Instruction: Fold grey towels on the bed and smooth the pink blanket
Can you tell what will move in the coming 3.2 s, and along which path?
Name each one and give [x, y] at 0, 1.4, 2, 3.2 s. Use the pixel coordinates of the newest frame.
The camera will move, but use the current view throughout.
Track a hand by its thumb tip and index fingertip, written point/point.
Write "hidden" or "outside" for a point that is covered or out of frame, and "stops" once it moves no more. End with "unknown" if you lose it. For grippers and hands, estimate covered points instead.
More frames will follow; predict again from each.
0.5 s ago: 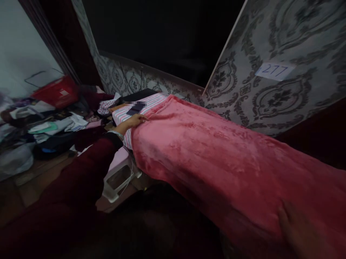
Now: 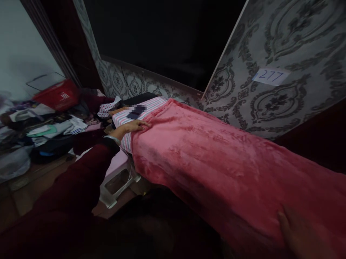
pink fleece blanket: [243, 173] [236, 176] [234, 174] [233, 167]
left hand: [146, 130]/[150, 128] [146, 80]/[147, 79] [148, 82]/[149, 80] [175, 70]/[172, 78]
right hand: [279, 215]/[282, 202] [234, 169]/[244, 154] [225, 160]/[222, 162] [292, 134]/[290, 143]

